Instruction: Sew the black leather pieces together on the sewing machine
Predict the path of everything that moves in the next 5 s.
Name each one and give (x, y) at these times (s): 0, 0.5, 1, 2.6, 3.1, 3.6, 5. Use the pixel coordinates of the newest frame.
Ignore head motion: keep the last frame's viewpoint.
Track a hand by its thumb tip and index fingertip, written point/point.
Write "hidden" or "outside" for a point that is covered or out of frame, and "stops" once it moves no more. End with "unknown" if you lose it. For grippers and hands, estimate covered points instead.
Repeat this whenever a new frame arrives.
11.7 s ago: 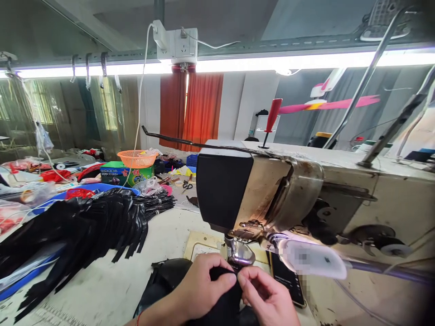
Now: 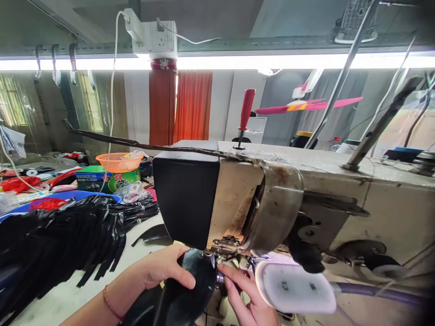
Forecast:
left hand: (194, 295)/(205, 271) (196, 295)/(207, 269) (198, 289)/(206, 264) (200, 284)/(209, 250) (201, 283)/(209, 240) (202, 279)/(209, 242) (206, 263)/(206, 235)

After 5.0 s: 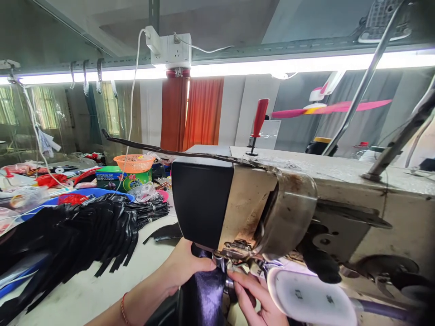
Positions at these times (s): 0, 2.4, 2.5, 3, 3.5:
black leather piece: (203, 290) (221, 285) (222, 287) (219, 287) (222, 292)
left hand: (216, 267)/(215, 239) (213, 296)/(227, 299) (213, 299)/(228, 299) (220, 293)/(227, 295) (220, 290)/(225, 301)
right hand: (234, 288)/(229, 274) (220, 312)/(216, 311) (220, 311)/(215, 313) (228, 309)/(215, 290) (242, 311)/(227, 294)

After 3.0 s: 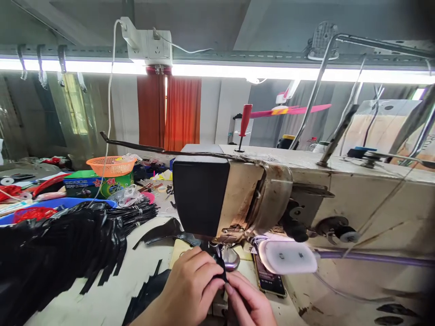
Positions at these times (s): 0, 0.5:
right hand: (227, 286)/(215, 274) (239, 285)/(226, 274)

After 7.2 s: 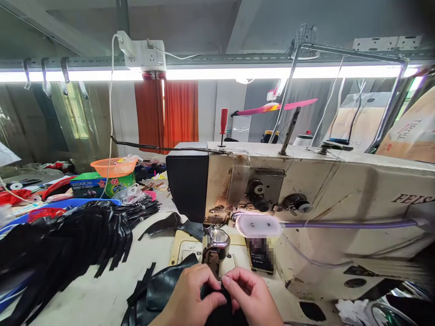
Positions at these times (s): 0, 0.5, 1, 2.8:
left hand: (218, 297)/(216, 295) (215, 286)/(221, 285) (214, 285)/(220, 288) (213, 289)/(218, 288)
right hand: (221, 275)/(224, 288) (224, 270)/(219, 287) (227, 282)/(222, 283) unknown

